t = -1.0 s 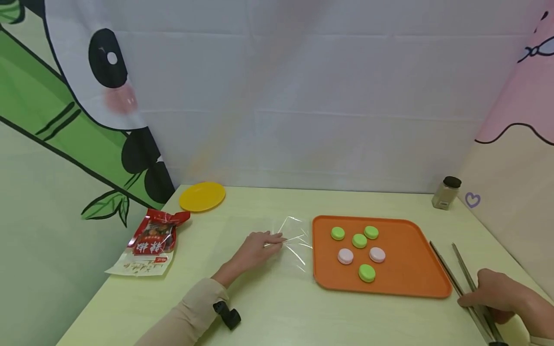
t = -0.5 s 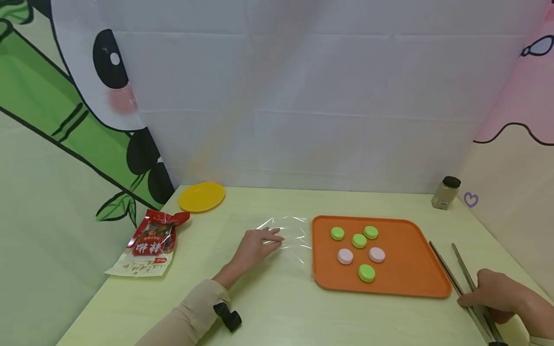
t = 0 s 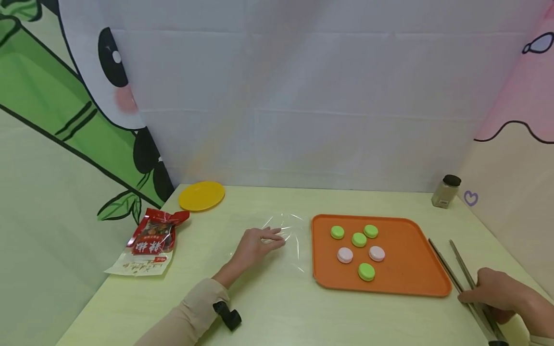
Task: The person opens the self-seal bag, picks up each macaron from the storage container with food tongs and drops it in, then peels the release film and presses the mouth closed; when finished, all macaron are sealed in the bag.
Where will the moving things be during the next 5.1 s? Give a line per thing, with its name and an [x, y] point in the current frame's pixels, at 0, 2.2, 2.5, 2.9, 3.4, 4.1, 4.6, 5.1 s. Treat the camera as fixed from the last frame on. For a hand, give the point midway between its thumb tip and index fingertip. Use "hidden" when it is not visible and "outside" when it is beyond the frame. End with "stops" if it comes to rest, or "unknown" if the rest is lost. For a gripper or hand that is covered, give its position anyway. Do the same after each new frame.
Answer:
metal food tongs: [467, 287] hidden [473, 243] [436, 230] [418, 244] [412, 244] [411, 239] [363, 243]
green macaron: [370, 231] [370, 231] [370, 231] [370, 231] [370, 231] [370, 230] [368, 225] [322, 238]

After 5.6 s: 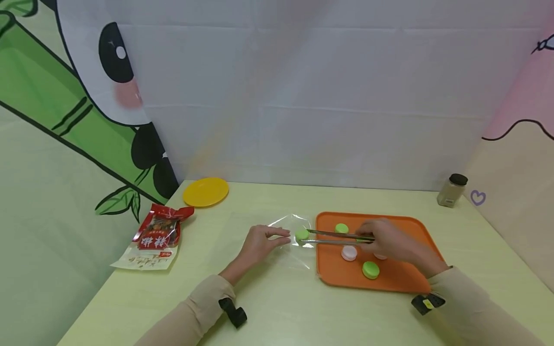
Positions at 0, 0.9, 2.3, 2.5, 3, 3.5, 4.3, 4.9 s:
metal food tongs: [339, 238] [304, 228] [289, 225] [290, 226] [296, 230] [303, 232] [364, 235] [415, 242]
green macaron: [302, 235] [271, 223] [254, 223] stops
right hand: [347, 244] [314, 234] [303, 231] [306, 232] [315, 231] [314, 236] [371, 240] [427, 248]

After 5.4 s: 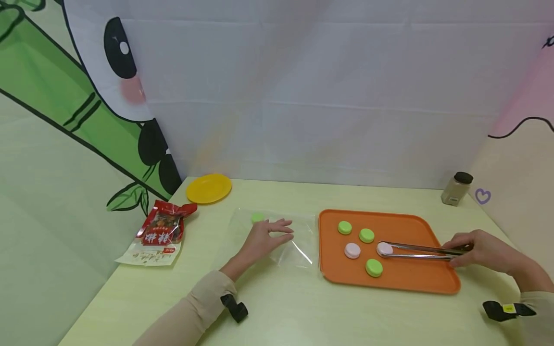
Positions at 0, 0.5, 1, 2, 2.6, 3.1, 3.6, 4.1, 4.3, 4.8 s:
metal food tongs: [425, 252] [425, 253] [426, 252] [370, 236] [330, 233] [303, 232] [295, 229] [288, 231] stops
pink macaron: [385, 249] [385, 250] [386, 250] [328, 236] [294, 233] [280, 231] [265, 229] [251, 227] stops
right hand: [436, 256] [435, 257] [436, 255] [378, 239] [337, 237] [326, 236] [311, 235] [303, 236] [299, 236] [298, 235]

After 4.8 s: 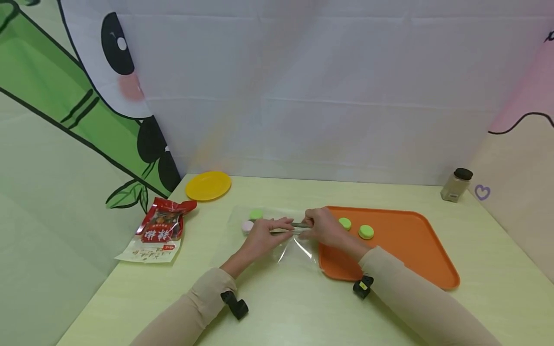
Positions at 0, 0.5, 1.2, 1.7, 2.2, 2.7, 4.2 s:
metal food tongs: [287, 228] [305, 228] [338, 223] [360, 211] [375, 225] [399, 225] [400, 234]
right hand: [298, 233] [316, 231] [349, 230] [373, 226] [383, 232] [412, 234] [412, 239]

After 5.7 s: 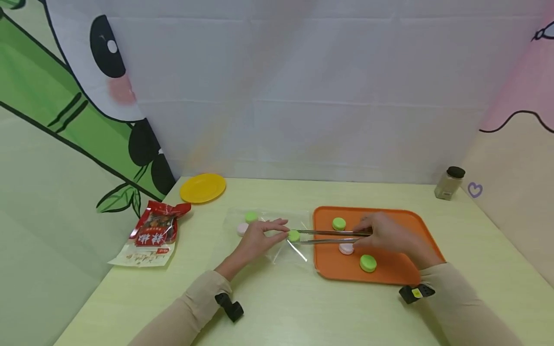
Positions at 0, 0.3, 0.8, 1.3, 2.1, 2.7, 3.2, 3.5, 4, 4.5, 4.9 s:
metal food tongs: [334, 237] [322, 237] [302, 238] [291, 239] [278, 236] [275, 237] [275, 237] [275, 237] [282, 236] [303, 237] [326, 234]
green macaron: [293, 235] hidden hidden hidden [237, 239] stops
right hand: [342, 241] [330, 241] [314, 243] [301, 243] [287, 241] [282, 241] [282, 242] [284, 240] [290, 238] [314, 239] [338, 236]

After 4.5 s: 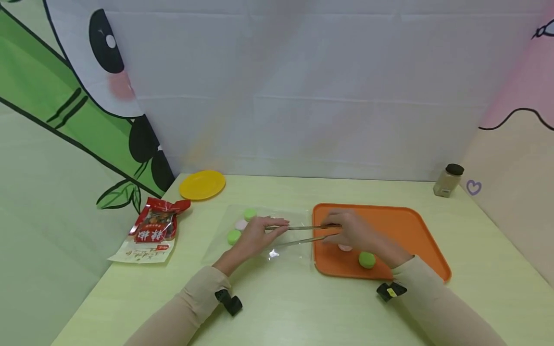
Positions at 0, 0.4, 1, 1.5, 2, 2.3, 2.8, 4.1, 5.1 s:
metal food tongs: [302, 235] [325, 231] [375, 219] [380, 224] [379, 223] [379, 224] [376, 223] [329, 232] [293, 238]
green macaron: [339, 220] [339, 220] [339, 220] [339, 220] [339, 220] [339, 220] [338, 220] [294, 233] hidden
right hand: [313, 236] [337, 234] [384, 224] [393, 230] [390, 230] [389, 230] [384, 229] [340, 235] [299, 239]

